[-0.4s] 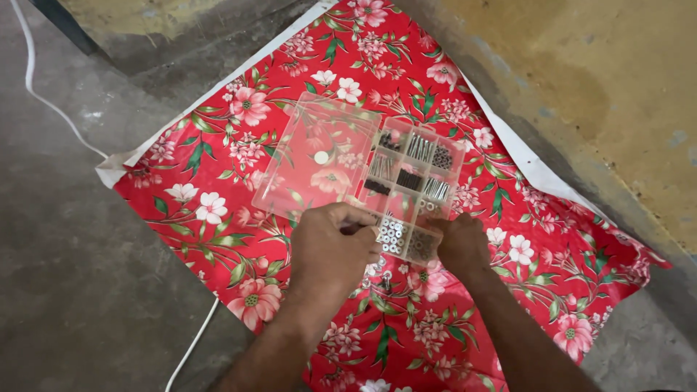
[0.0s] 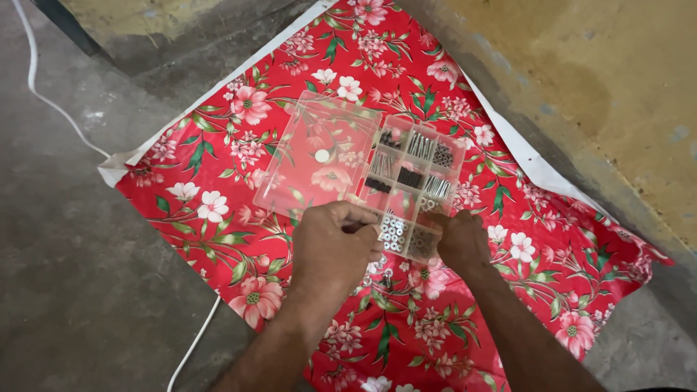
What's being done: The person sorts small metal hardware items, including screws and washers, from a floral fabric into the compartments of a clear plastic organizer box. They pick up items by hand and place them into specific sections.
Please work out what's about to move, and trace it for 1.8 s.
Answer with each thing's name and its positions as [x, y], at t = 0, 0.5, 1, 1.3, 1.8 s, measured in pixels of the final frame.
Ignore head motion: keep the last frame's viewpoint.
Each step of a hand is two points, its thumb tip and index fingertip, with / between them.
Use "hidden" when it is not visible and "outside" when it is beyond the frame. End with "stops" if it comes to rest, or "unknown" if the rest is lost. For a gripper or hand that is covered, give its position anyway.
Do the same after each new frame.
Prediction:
small silver metal washer: hidden [386, 226] [408, 213] stops
left hand: [374, 228]/[377, 222] [377, 221]/[382, 214] [401, 211]/[400, 205] stops
right hand: [452, 237]/[426, 214] [466, 188]/[449, 174] [439, 210]/[429, 200] [431, 225]/[424, 212] [420, 223]/[414, 214]

